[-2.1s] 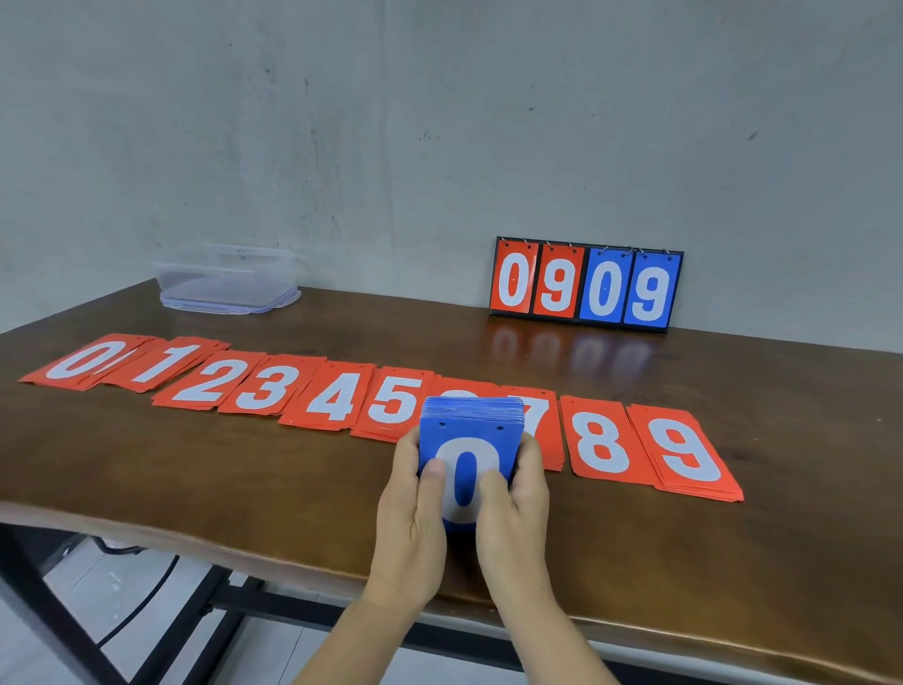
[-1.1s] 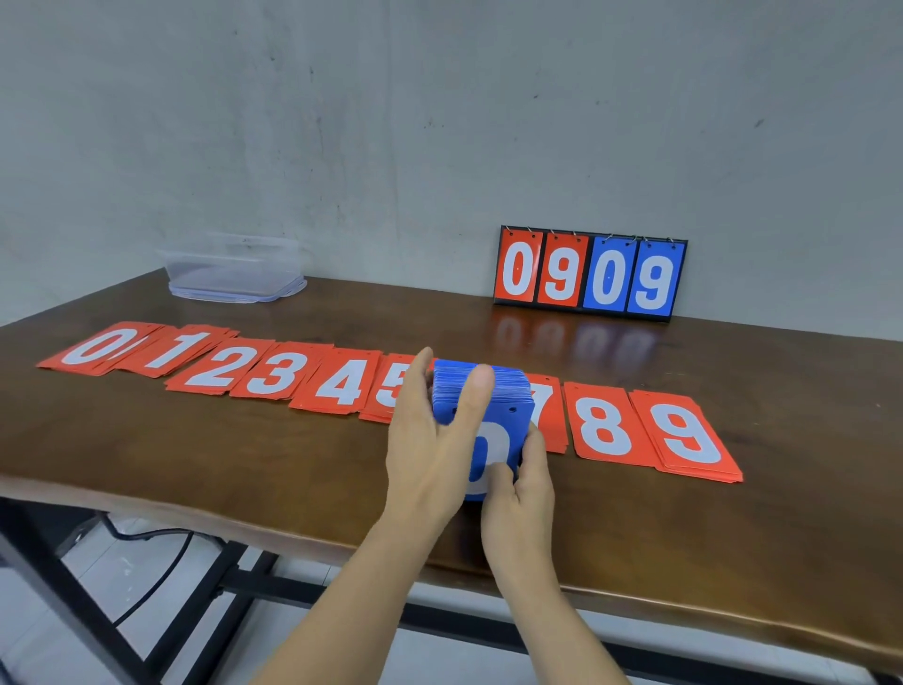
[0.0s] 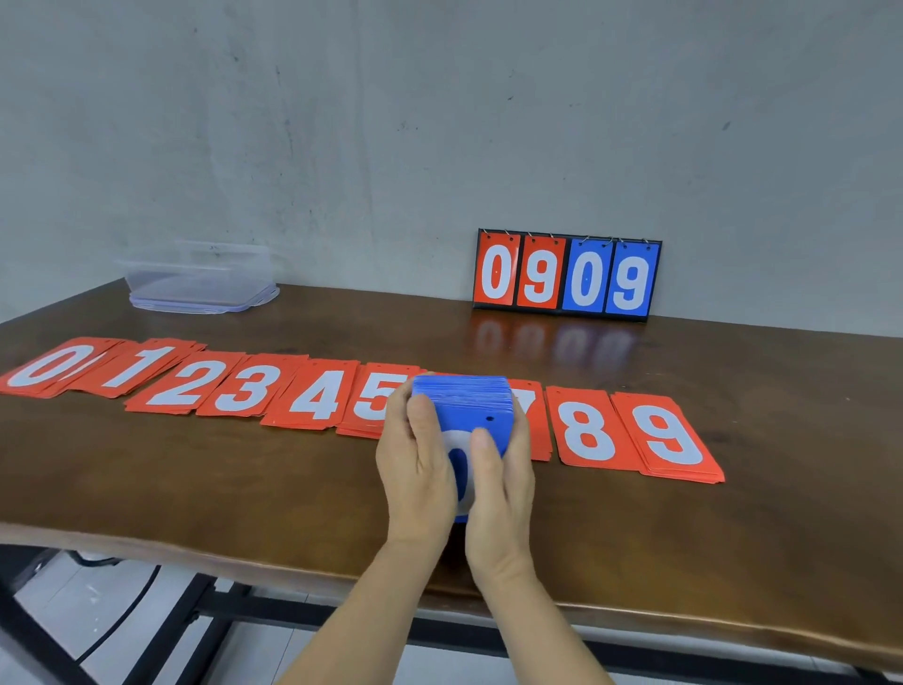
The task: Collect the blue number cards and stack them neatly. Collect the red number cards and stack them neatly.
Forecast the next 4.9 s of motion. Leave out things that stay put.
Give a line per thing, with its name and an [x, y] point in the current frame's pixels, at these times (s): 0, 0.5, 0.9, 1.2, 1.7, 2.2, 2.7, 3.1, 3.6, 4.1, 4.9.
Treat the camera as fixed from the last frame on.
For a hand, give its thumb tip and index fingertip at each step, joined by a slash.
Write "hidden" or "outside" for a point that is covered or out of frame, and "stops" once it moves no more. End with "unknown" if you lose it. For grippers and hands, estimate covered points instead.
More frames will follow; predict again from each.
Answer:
stack of blue number cards: [463, 441] [463, 454] [741, 509] [832, 543] [833, 549] [892, 570] hidden hidden hidden hidden hidden
stack of red 0 cards: [52, 366] [52, 366] [52, 366] [52, 366] [52, 366] [52, 366] [52, 366] [52, 366] [38, 366] outside outside
left hand: [415, 386]/[444, 389] [441, 461]/[434, 420] [688, 494]/[701, 460] [779, 520]/[770, 532] [792, 518]/[749, 487] [611, 505]/[541, 441] [249, 487]/[178, 457] [66, 400]/[18, 383] outside outside outside
right hand: [469, 422]/[485, 386] [481, 466]/[484, 431] [751, 534]/[748, 485] [872, 556]/[853, 539] [864, 551]/[846, 529] [707, 495]/[729, 444] [369, 454]/[408, 393] [187, 387]/[231, 350] [36, 350]/[83, 320] outside/[18, 363] outside

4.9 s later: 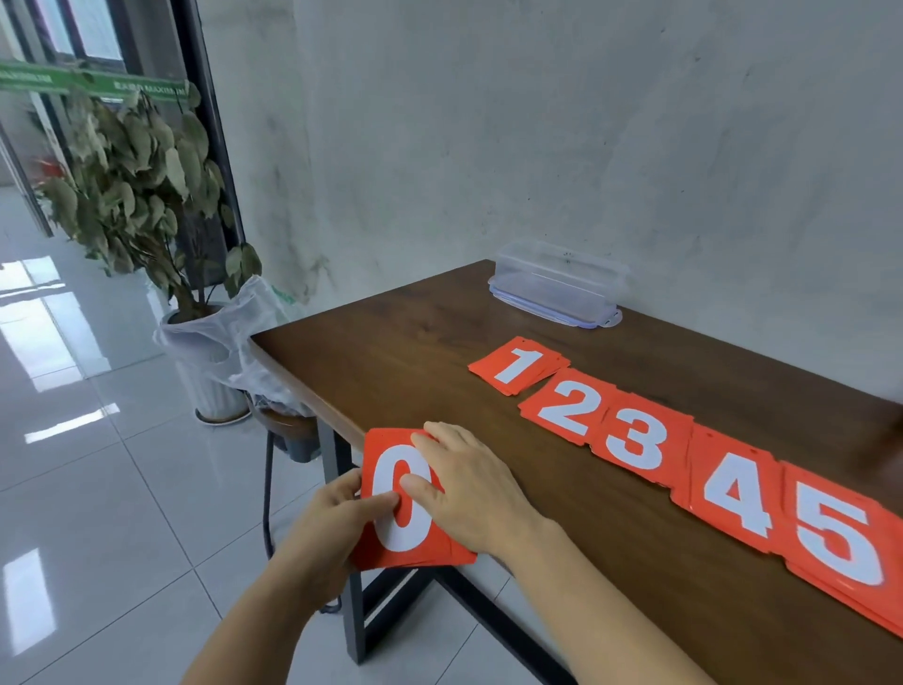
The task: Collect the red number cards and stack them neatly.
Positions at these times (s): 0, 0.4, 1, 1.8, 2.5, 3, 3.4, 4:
stack of red 0 cards: [404, 497] [386, 436] [365, 413] [401, 489] [416, 510] [418, 497] [421, 495] [428, 505]
stack of red 1 cards: [518, 364] [509, 368] [482, 384] [459, 476] hidden hidden hidden hidden
stack of red 2 cards: [569, 405] [569, 405] [569, 405] [569, 405] [566, 405] [556, 413] [534, 438] [496, 479]
left hand: [402, 493]/[396, 479] [381, 429]/[374, 417] [354, 398]/[351, 391] [373, 479]/[381, 473] [400, 500]/[400, 491] [406, 480]/[409, 474] [407, 478]/[410, 471] [409, 486]/[410, 476]
right hand: [406, 466]/[410, 426] [505, 370]/[531, 343] [476, 367]/[503, 341] [482, 447]/[490, 411] [510, 409]/[554, 379] [514, 426]/[541, 398] [541, 405]/[561, 372] [494, 440]/[509, 405]

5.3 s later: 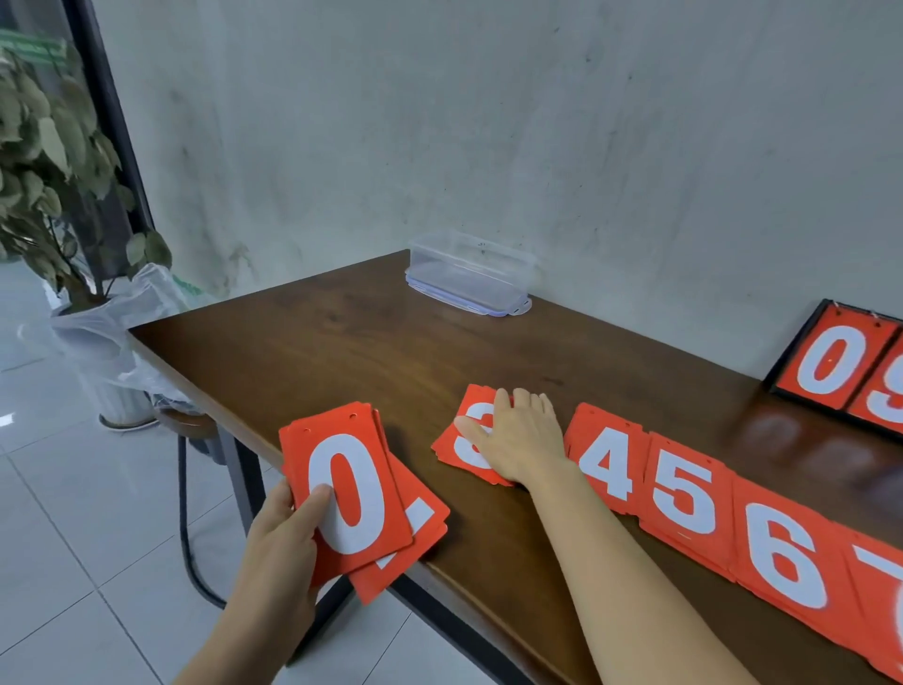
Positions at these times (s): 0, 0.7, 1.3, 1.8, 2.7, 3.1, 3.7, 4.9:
stack of red 0 cards: [346, 493] [347, 540] [381, 550] [382, 529] [420, 572] [455, 597] [472, 612] [499, 623]
stack of red 2 cards: [411, 528] [409, 603] [428, 638] [453, 586] [499, 650] hidden hidden hidden
stack of red 3 cards: [476, 434] [439, 537] hidden hidden hidden hidden hidden hidden
stack of red 4 cards: [608, 459] [608, 459] [608, 459] [587, 457] [555, 593] [534, 582] hidden hidden
stack of red 5 cards: [686, 496] [686, 496] [686, 496] [686, 496] [686, 496] [686, 496] [679, 489] [588, 597]
left hand: [328, 472]/[327, 460] [323, 521]/[331, 500] [363, 542]/[366, 508] [370, 513]/[363, 486] [390, 563]/[396, 530] [414, 592]/[428, 556] [445, 602]/[440, 565] [477, 610]/[469, 570]
right hand: [460, 416]/[501, 387] [493, 503]/[502, 462] [440, 527]/[459, 469] [562, 423]/[602, 401] [566, 528]/[569, 470] [550, 598]/[558, 528] [645, 540]/[669, 482] [642, 577]/[652, 507]

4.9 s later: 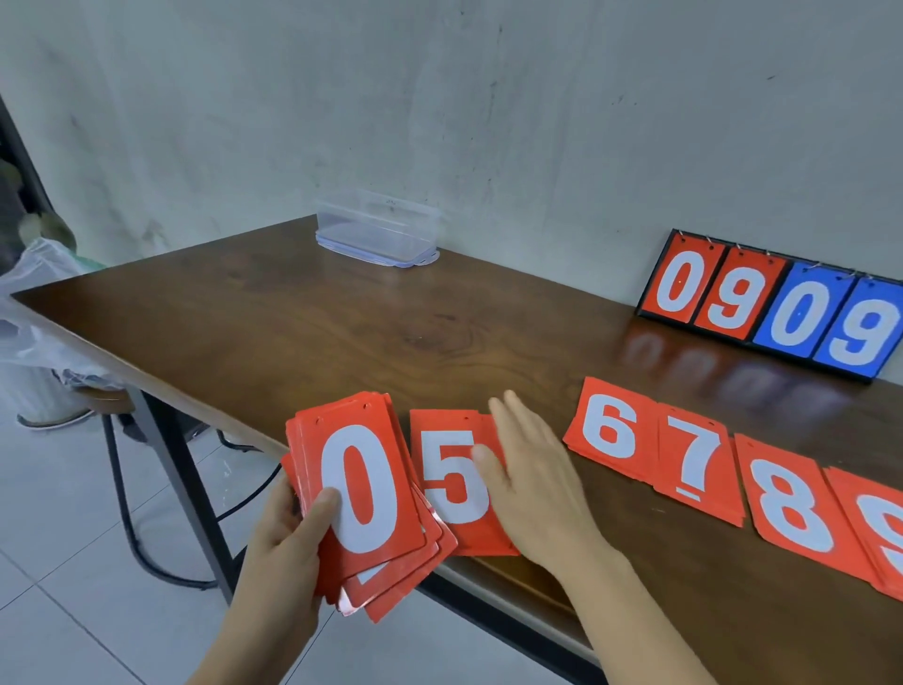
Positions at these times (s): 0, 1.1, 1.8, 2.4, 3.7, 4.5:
stack of red 0 cards: [358, 487] [379, 500] [397, 498] [462, 544] [484, 561] [547, 601]
stack of red 6 cards: [612, 427] [598, 419] [534, 504] [561, 561] hidden hidden
stack of red 7 cards: [696, 458] [696, 458] [696, 458] [696, 458] [641, 521] [626, 589]
left hand: [336, 477]/[335, 453] [366, 508]/[354, 450] [387, 507]/[370, 454] [448, 551]/[430, 490] [471, 572]/[448, 510] [525, 608]/[494, 533]
right hand: [473, 439]/[492, 391] [569, 405]/[603, 372] [511, 460]/[537, 415] [622, 574]/[584, 496] [605, 468]/[624, 438] [653, 615]/[625, 569]

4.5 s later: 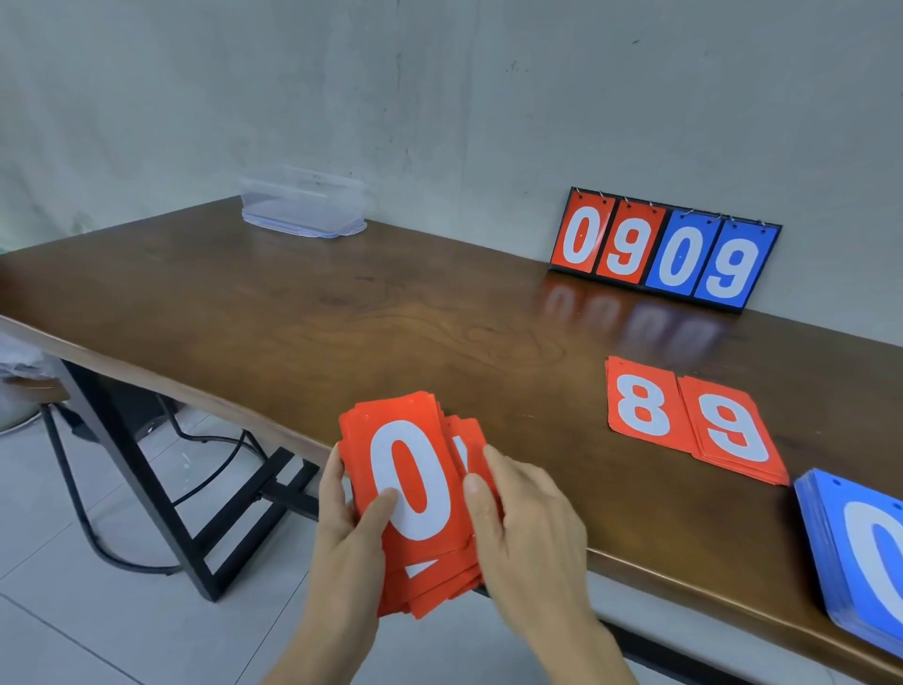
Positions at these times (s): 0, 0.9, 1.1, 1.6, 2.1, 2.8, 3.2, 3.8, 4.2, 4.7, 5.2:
stack of red 0 cards: [411, 480] [402, 451] [404, 453] [429, 474] [437, 486] [466, 417] [468, 408] [449, 459] [444, 466] [391, 471] [467, 316]
stack of red 8 cards: [645, 404] [618, 410] [588, 443] [533, 492] hidden hidden hidden hidden hidden hidden hidden
stack of red 9 cards: [732, 428] [732, 428] [732, 428] [732, 428] [732, 428] [714, 423] [708, 450] [607, 480] [545, 473] hidden hidden
left hand: [393, 488]/[364, 431] [388, 458]/[378, 430] [391, 463]/[379, 434] [413, 482]/[401, 449] [421, 489]/[402, 450] [450, 418]/[433, 385] [454, 407]/[435, 378] [431, 464]/[415, 429] [426, 475]/[411, 441] [381, 479]/[355, 442] [454, 324]/[433, 274]
right hand: [477, 468]/[480, 453] [603, 376]/[619, 384] [571, 400]/[589, 388] [578, 431]/[592, 397] [470, 511]/[475, 453] [697, 376]/[727, 382] [665, 386]/[685, 395] [649, 443]/[657, 408] [588, 482]/[572, 450] [431, 484]/[445, 432] [464, 327]/[502, 273]

